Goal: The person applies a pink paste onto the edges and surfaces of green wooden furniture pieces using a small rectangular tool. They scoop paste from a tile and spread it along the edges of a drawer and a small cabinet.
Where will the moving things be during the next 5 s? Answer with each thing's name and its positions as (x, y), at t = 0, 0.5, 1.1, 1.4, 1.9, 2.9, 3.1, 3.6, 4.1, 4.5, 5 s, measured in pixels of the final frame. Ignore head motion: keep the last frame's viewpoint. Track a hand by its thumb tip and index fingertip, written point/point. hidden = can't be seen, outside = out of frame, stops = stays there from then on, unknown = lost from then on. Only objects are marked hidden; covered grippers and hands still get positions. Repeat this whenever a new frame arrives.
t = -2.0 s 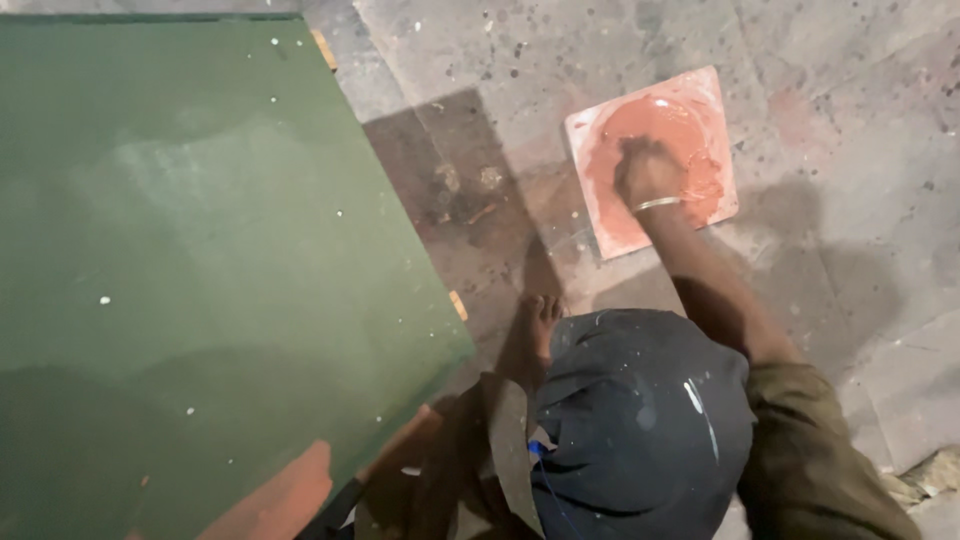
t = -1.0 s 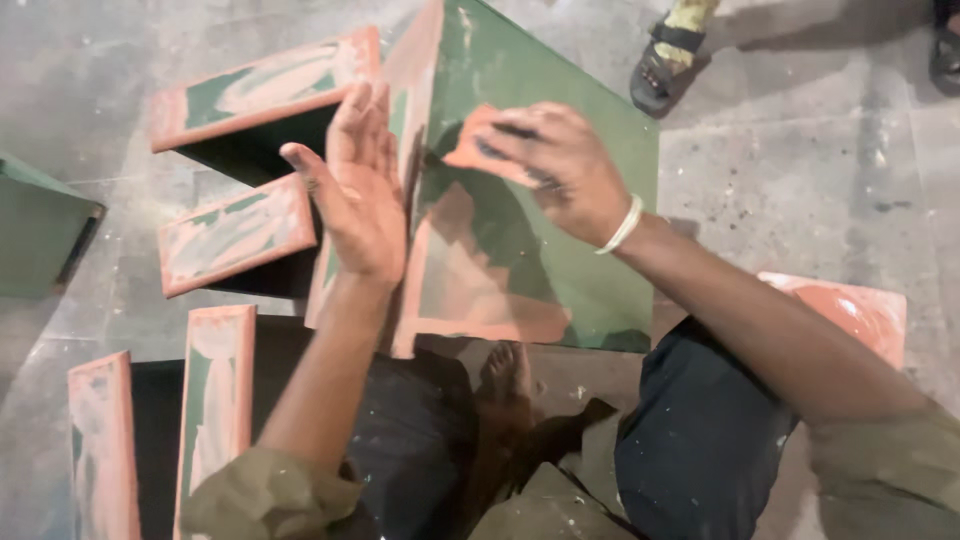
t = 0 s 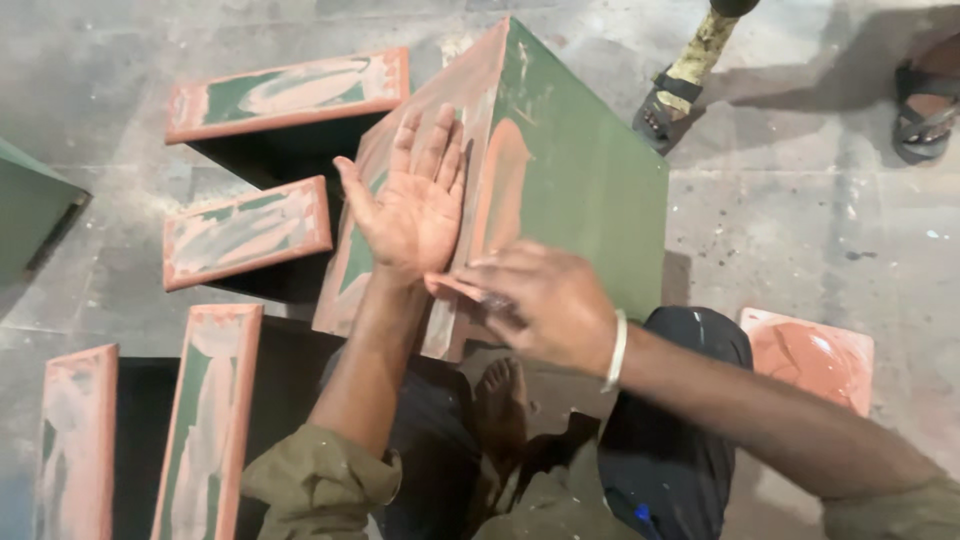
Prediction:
small rectangular putty scraper: (465, 291) (514, 170) (516, 118) (536, 91) (522, 90) (534, 136) (509, 264) (564, 83) (472, 317) (502, 356) (526, 247)
left hand: (333, 159)/(419, 111) (344, 156)/(425, 115) (351, 166)/(421, 114) (359, 171)/(406, 121) (386, 168)/(434, 118) (363, 168)/(425, 124) (362, 169)/(427, 125) (375, 167)/(440, 124) (348, 173)/(434, 129) (348, 180)/(430, 131) (356, 181)/(441, 129)
right hand: (513, 291)/(472, 257) (547, 193)/(507, 155) (535, 145)/(527, 121) (552, 120)/(543, 92) (534, 106)/(517, 83) (557, 178)/(523, 133) (554, 277)/(506, 240) (569, 93)/(569, 89) (514, 338)/(477, 295) (541, 373)/(492, 333) (543, 273)/(528, 241)

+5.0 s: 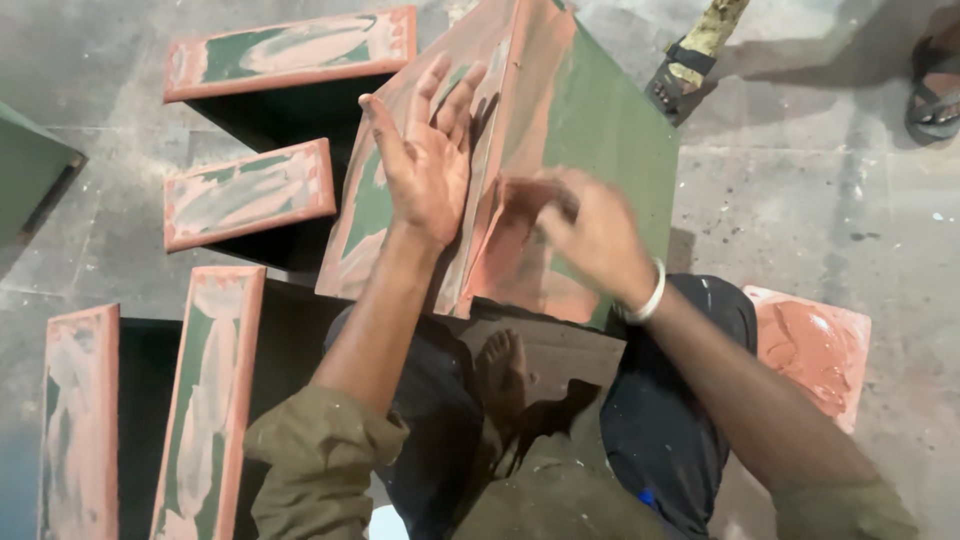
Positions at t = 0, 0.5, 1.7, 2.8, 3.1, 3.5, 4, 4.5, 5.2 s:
small rectangular putty scraper: (528, 191) (644, 293) (591, 289) (682, 323) (655, 314) (526, 273) (705, 259) (678, 252) (684, 273)
left hand: (363, 112)/(447, 67) (575, 180)/(570, 120) (641, 120)/(646, 106) (607, 132)/(627, 111) (584, 98)/(570, 125) (577, 87)/(590, 108) (596, 161)/(602, 129) (580, 142)/(587, 126) (591, 136)/(600, 119)
right hand: (544, 216)/(530, 186) (641, 315)/(636, 292) (586, 301)/(583, 299) (681, 325)/(678, 335) (649, 309)/(636, 324) (559, 286)/(543, 286) (711, 284)/(704, 250) (687, 275)/(679, 252) (693, 299)/(679, 265)

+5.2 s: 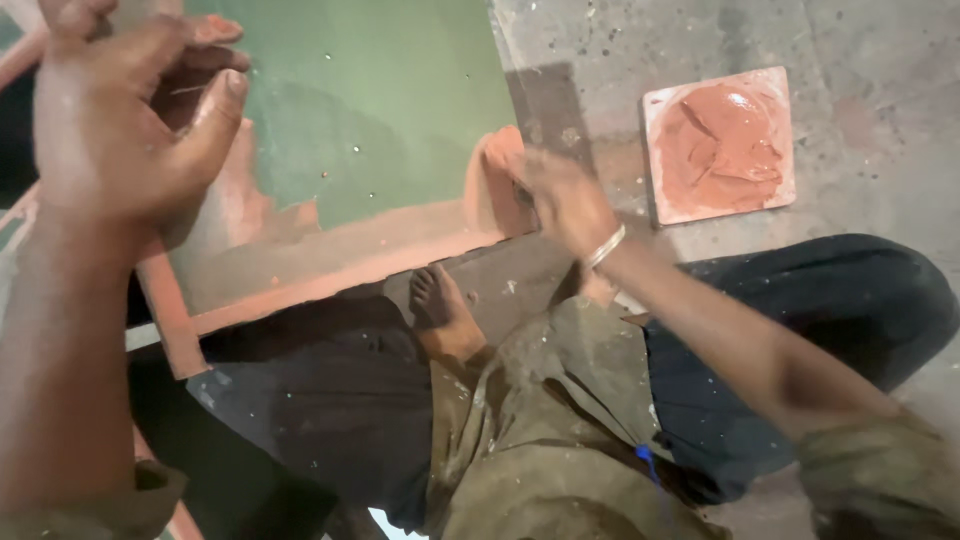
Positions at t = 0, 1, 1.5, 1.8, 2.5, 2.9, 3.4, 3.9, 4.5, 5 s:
small rectangular putty scraper: (519, 168) (505, 152) (503, 148) (516, 205) (506, 272) (509, 191) (502, 164) (502, 95) (507, 47) (506, 74)
left hand: (226, 87)/(223, 53) (236, 110)/(225, 78) (215, 115)/(211, 75) (220, 116)/(217, 79) (286, 146)/(277, 108) (277, 145)/(263, 107) (292, 131)/(284, 99) (314, 152)/(306, 100) (331, 173)/(317, 116) (330, 179)/(319, 121)
right hand: (543, 193)/(508, 162) (538, 182)/(505, 153) (533, 165)/(504, 140) (533, 214)/(510, 200) (528, 278)/(496, 244) (529, 207)/(501, 185) (513, 180)/(498, 161) (534, 113)/(502, 83) (533, 74)/(501, 50) (521, 99)/(493, 81)

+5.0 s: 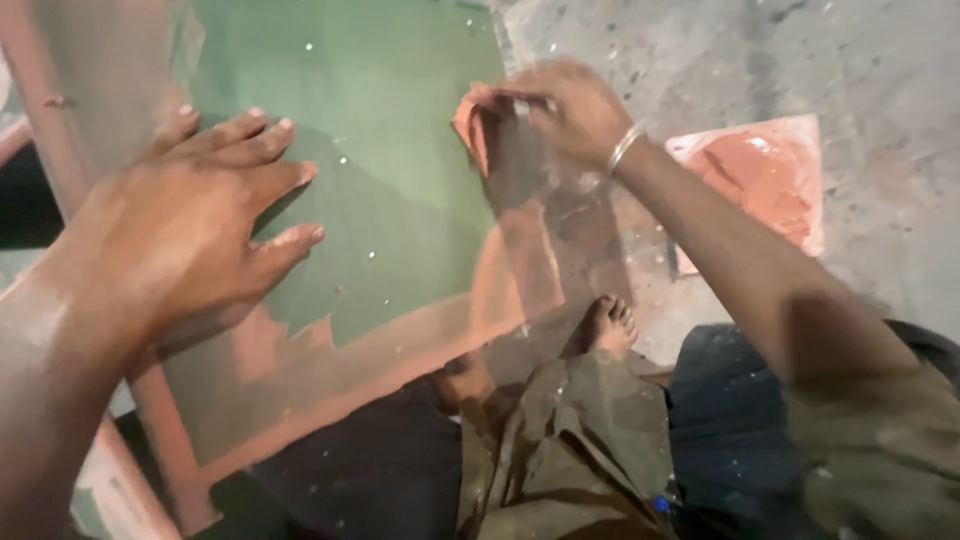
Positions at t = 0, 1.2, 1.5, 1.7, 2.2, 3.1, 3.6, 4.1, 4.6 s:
small rectangular putty scraper: (507, 98) (486, 26) (505, 63) (490, 18) (488, 18) (323, 123) outside (339, 11) (378, 5)
left hand: (308, 237)/(298, 171) (337, 221)/(326, 151) (336, 222)/(324, 156) (338, 217)/(330, 142) (334, 216)/(327, 144) (220, 224)/(187, 166) (203, 231)/(171, 177) (231, 235)/(203, 166) (224, 237)/(209, 183)
right hand: (524, 124)/(494, 105) (512, 49)/(476, 28) (539, 83)/(498, 67) (517, 30)/(487, 14) (519, 30)/(490, 14) (366, 129)/(321, 93) outside (366, 36)/(317, 1) (403, 38)/(390, 19)

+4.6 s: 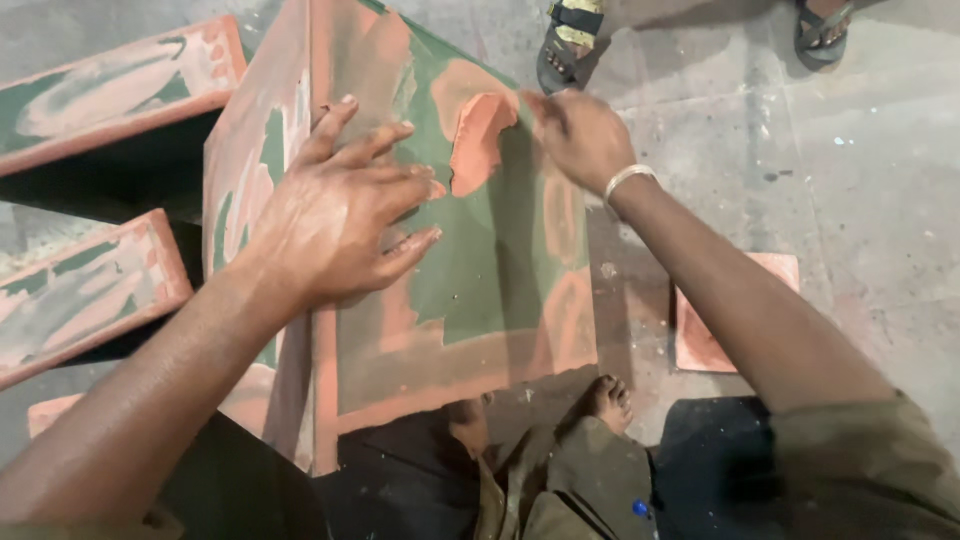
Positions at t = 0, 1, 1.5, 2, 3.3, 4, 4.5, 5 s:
small rectangular putty scraper: (533, 105) (481, 284) (476, 220) (497, 288) (816, 285) (738, 385) (740, 318) (716, 330)
left hand: (430, 236)/(427, 195) (415, 227)/(415, 184) (408, 219)/(429, 179) (404, 217)/(420, 179) (452, 262)/(456, 191) (629, 380)/(608, 335) (622, 378)/(598, 338) (616, 378)/(592, 343)
right hand: (545, 131)/(535, 116) (509, 283)/(485, 257) (500, 234)/(497, 216) (530, 325)/(489, 288) (829, 299)/(830, 309) (727, 405)/(730, 388) (731, 319)/(732, 314) (717, 324)/(719, 321)

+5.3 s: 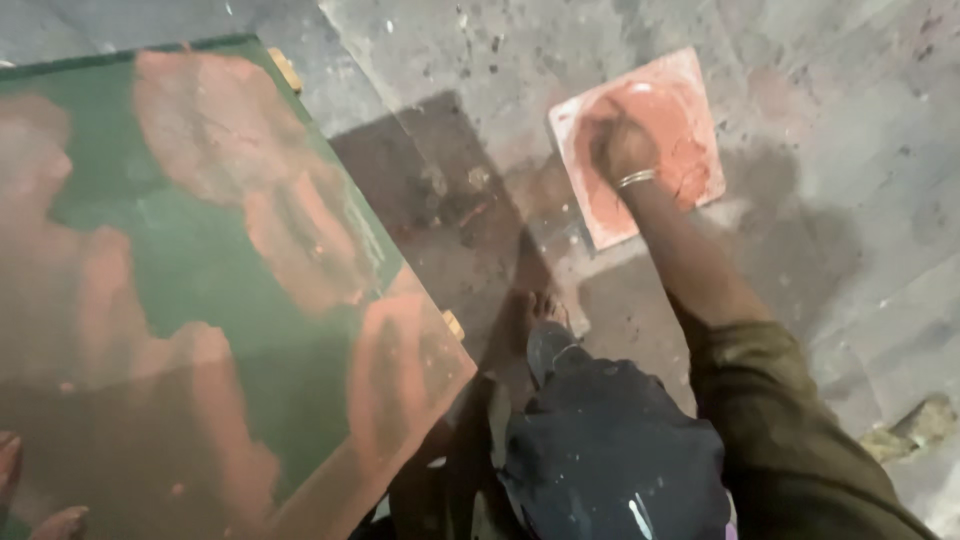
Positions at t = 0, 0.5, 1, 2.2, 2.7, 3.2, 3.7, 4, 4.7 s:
small rectangular putty scraper: (607, 123) (601, 143) (487, 98) outside outside outside outside outside outside
left hand: (419, 360)/(385, 326) (91, 479)/(28, 429) outside outside outside outside outside outside outside
right hand: (608, 126)/(613, 128) (578, 155)/(577, 149) (508, 104)/(493, 79) outside outside outside outside outside outside

